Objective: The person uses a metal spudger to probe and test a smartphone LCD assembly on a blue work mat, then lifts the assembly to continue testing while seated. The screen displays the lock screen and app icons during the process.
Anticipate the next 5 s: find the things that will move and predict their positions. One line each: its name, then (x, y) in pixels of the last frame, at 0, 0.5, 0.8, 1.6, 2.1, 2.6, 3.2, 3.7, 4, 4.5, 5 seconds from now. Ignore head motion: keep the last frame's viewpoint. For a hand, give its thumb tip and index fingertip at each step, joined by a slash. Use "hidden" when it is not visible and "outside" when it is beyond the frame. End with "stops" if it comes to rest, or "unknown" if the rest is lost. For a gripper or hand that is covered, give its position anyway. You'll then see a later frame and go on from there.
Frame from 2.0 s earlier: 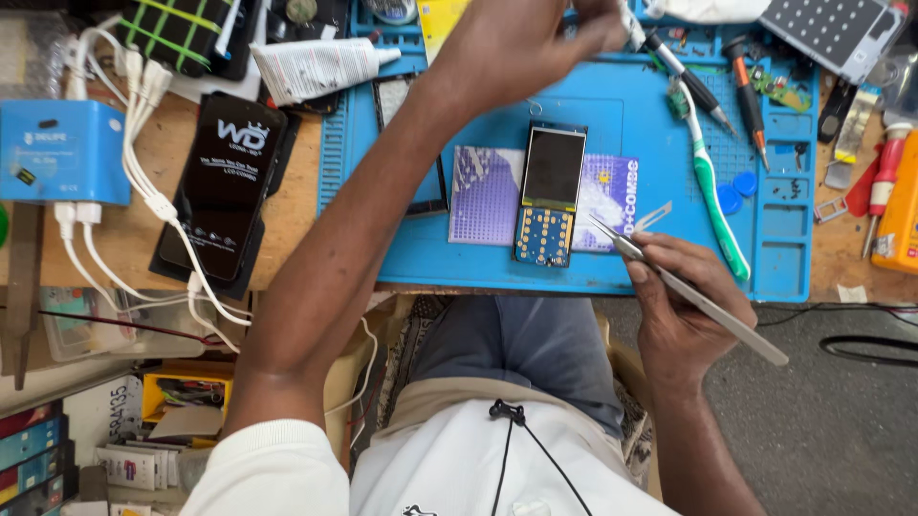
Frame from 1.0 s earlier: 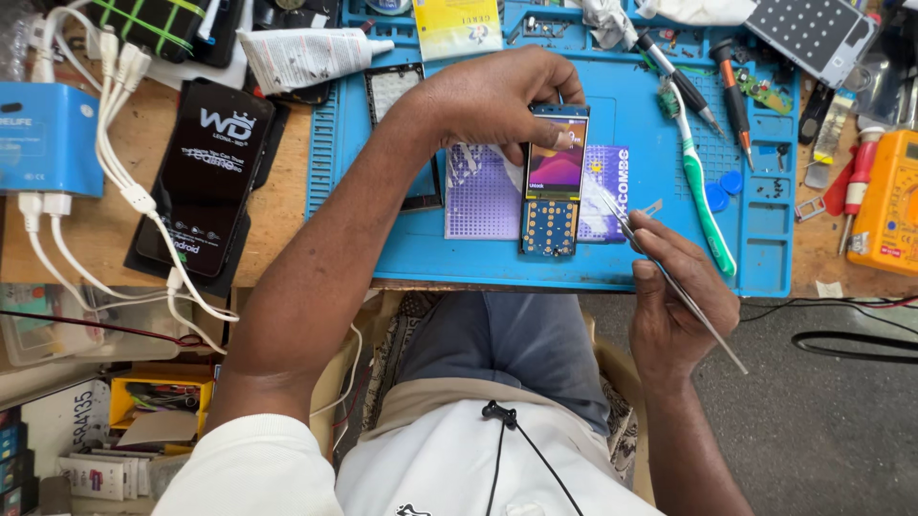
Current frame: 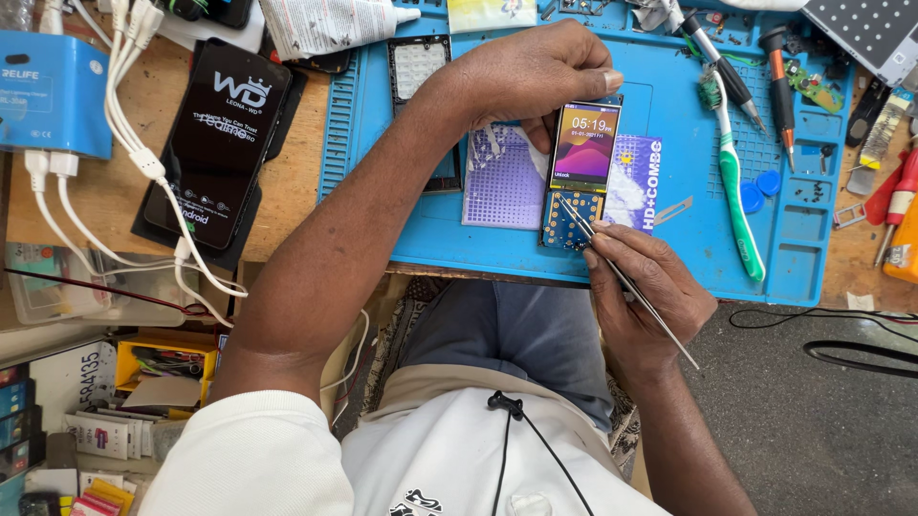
phone circuit board with LCD screen: (581, 175) (580, 176) (580, 173) (583, 171) (576, 178) (574, 174) (572, 172) (568, 158) stops
long metal tweezers: (630, 284) (630, 284) (639, 305) (627, 318) (620, 320) (684, 304) (666, 310) (722, 279) (740, 231) (727, 234) (724, 236)
left hand: (615, 73)/(597, 98) (614, 75)/(594, 100) (610, 73)/(596, 91) (614, 75)/(600, 87) (616, 79)/(592, 106) (610, 76)/(594, 100) (601, 71)/(590, 87) (600, 64)/(593, 75) (597, 62)/(592, 69) (601, 57)/(595, 59) (597, 58)/(591, 57)
right hand: (588, 250)/(599, 238) (588, 250)/(599, 241) (595, 271)/(605, 265) (589, 279)/(596, 281) (586, 284)/(592, 279) (637, 268)/(659, 250) (628, 274)/(640, 263) (671, 252)/(674, 233) (685, 217)/(681, 214) (668, 218)/(676, 218) (663, 218)/(669, 211)

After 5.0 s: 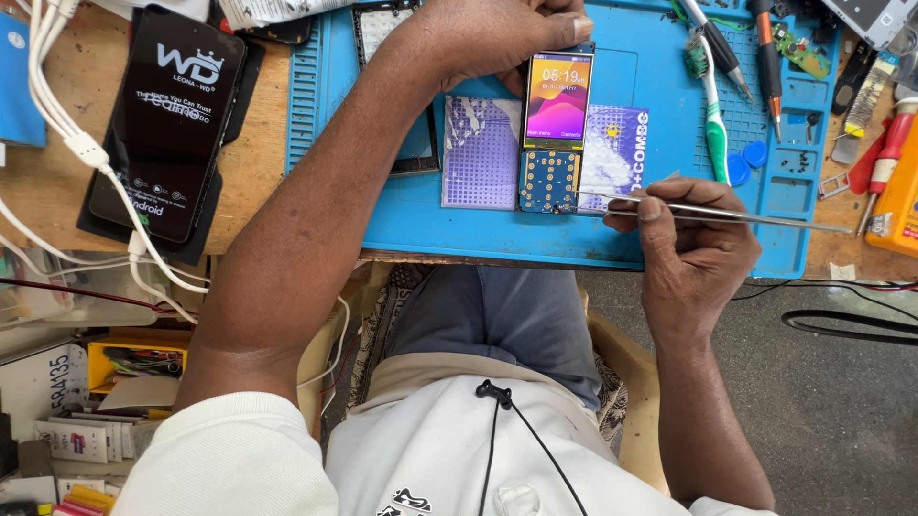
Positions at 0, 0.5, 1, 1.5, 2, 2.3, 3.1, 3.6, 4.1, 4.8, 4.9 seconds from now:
phone circuit board with LCD screen: (554, 132) (554, 134) (555, 143) (553, 136) (552, 137) (553, 135) (556, 161) (557, 134) stops
long metal tweezers: (716, 214) (707, 219) (698, 219) (704, 218) (703, 214) (705, 211) (698, 224) (711, 199) (710, 192) (704, 202) (704, 203)
left hand: (581, 27)/(574, 27) (581, 32)/(574, 39) (598, 34)/(568, 59) (592, 31)/(566, 55) (590, 36)/(571, 49) (596, 32)/(573, 52) (602, 55)/(573, 84) (599, 25)/(570, 45) (602, 22)/(580, 29) (593, 26)/(575, 45) (594, 24)/(574, 47)
right hand: (653, 197)/(659, 190) (646, 202)/(651, 197) (645, 203)/(646, 198) (644, 199)/(646, 194) (642, 199)/(647, 189) (643, 197)/(647, 187) (640, 213)/(640, 204) (644, 186)/(645, 177) (644, 180)/(646, 173) (641, 190)/(644, 182) (642, 189)/(644, 180)

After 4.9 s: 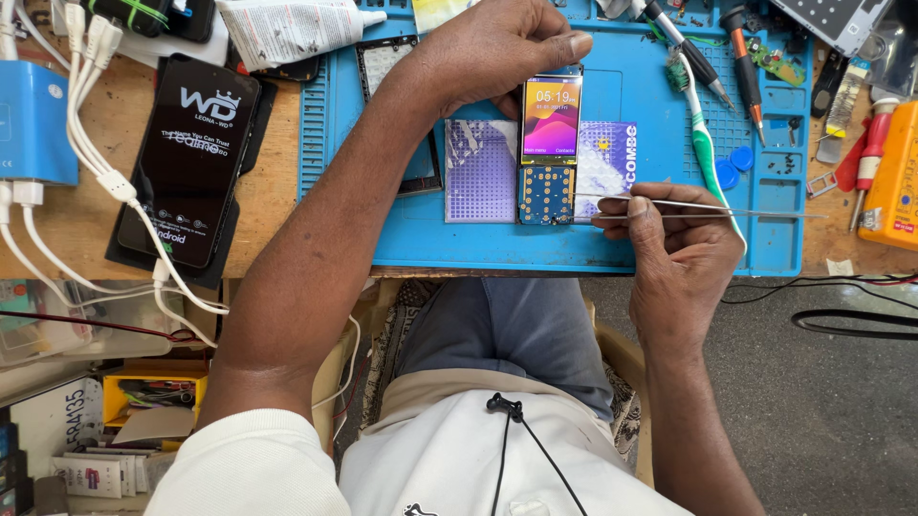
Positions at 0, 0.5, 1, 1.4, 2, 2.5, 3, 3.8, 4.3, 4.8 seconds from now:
phone circuit board with LCD screen: (549, 149) (550, 156) (547, 147) (550, 143) (548, 144) (547, 136) (549, 137) (548, 134) (577, 220) (535, 283)
long metal tweezers: (699, 209) (697, 213) (701, 209) (705, 212) (713, 224) (652, 292) (630, 295) (626, 290) (711, 309) (599, 335)
left hand: (582, 43)/(564, 65) (591, 50)/(557, 82) (582, 45)/(565, 66) (580, 37)/(560, 57) (578, 53)/(566, 54) (572, 30)/(559, 52) (573, 28)/(561, 34) (573, 29)/(558, 25) (595, 179)/(613, 126) (521, 304)/(561, 267)
right hand: (637, 198)/(638, 190) (639, 201)/(638, 192) (638, 201)/(637, 193) (637, 199)/(641, 190) (652, 207)/(653, 202) (611, 257)/(619, 249) (598, 268)/(597, 265) (598, 268)/(598, 258) (709, 283)/(691, 240) (548, 338)/(569, 281)

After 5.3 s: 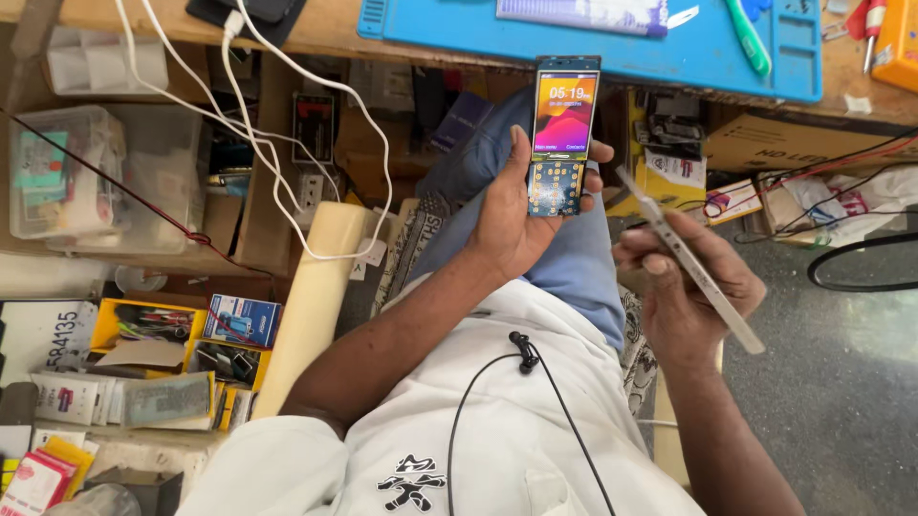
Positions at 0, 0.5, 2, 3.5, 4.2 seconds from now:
phone circuit board with LCD screen: (561, 139) (553, 151) (553, 151) (557, 157) (554, 165)
long metal tweezers: (688, 261) (687, 255) (667, 273) (674, 247) (672, 242)
left hand: (511, 129)/(583, 148) (503, 139)/(585, 158) (502, 143)/(583, 160) (508, 144)/(592, 166) (505, 151)/(580, 161)
right hand: (668, 258)/(672, 218) (661, 241)/(655, 227) (618, 246)/(644, 233) (619, 230)/(641, 228) (618, 228)/(640, 227)

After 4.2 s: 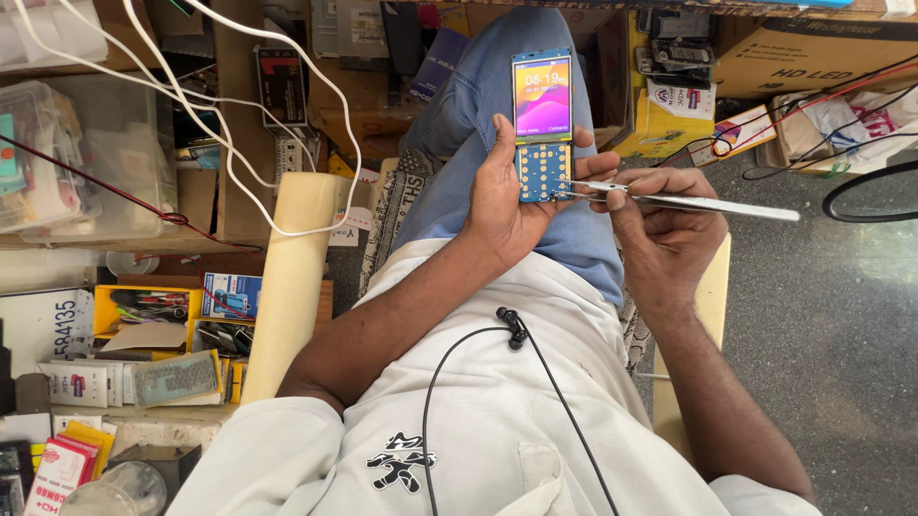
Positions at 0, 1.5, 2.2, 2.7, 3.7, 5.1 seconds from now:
phone circuit board with LCD screen: (544, 128) (543, 134) (543, 128) (540, 130) (554, 119) (576, 130)
long metal tweezers: (674, 201) (673, 195) (669, 201) (670, 203) (707, 205) (660, 197)
left hand: (491, 116)/(571, 120) (492, 120)/(565, 126) (490, 118)/(569, 128) (487, 122)/(560, 114) (504, 109)/(585, 118) (512, 116)/(594, 113)
right hand: (615, 191)/(638, 187) (615, 191)/(635, 187) (621, 195)/(642, 188) (617, 193)/(640, 187) (660, 187)/(680, 182) (606, 187)/(615, 171)

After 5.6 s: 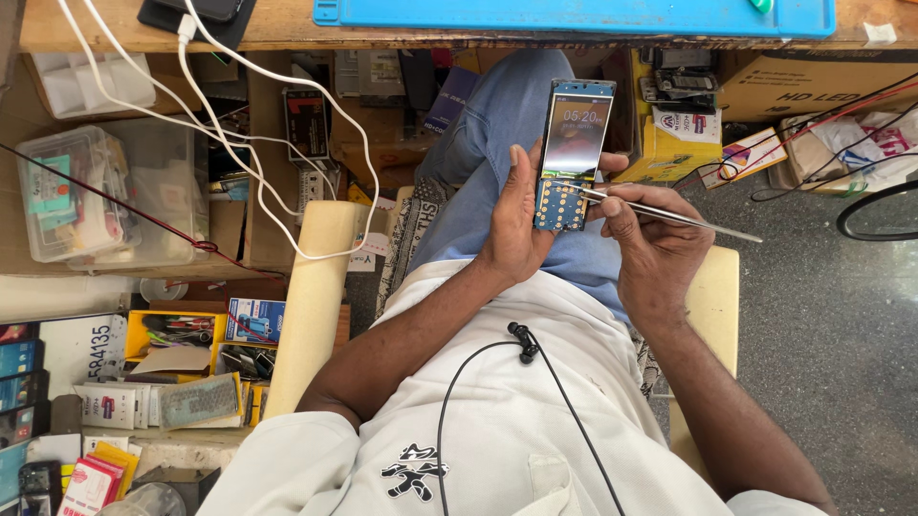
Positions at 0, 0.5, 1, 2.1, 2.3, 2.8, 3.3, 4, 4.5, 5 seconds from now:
phone circuit board with LCD screen: (572, 158) (574, 159) (556, 154) (559, 155) (559, 156) (560, 156) (551, 147) (536, 139) (547, 145) (550, 147)
long metal tweezers: (657, 214) (659, 215) (692, 223) (681, 223) (681, 223) (681, 219) (680, 218) (657, 256) (672, 238) (669, 235)
left hand: (513, 149)/(589, 137) (512, 147)/(591, 134) (496, 144)/(576, 129) (499, 148)/(572, 130) (502, 148)/(572, 133) (499, 145)/(572, 129) (491, 140)/(570, 125) (484, 134)/(564, 131) (494, 137)/(576, 140) (499, 138)/(580, 148)
right hand: (608, 202)/(612, 192) (611, 202)/(615, 193) (648, 210)/(654, 201) (630, 211)/(638, 202) (630, 210)/(635, 202) (631, 207)/(636, 200) (644, 207)/(639, 194) (609, 233)/(629, 231) (620, 224)/(665, 210) (617, 224)/(657, 210)

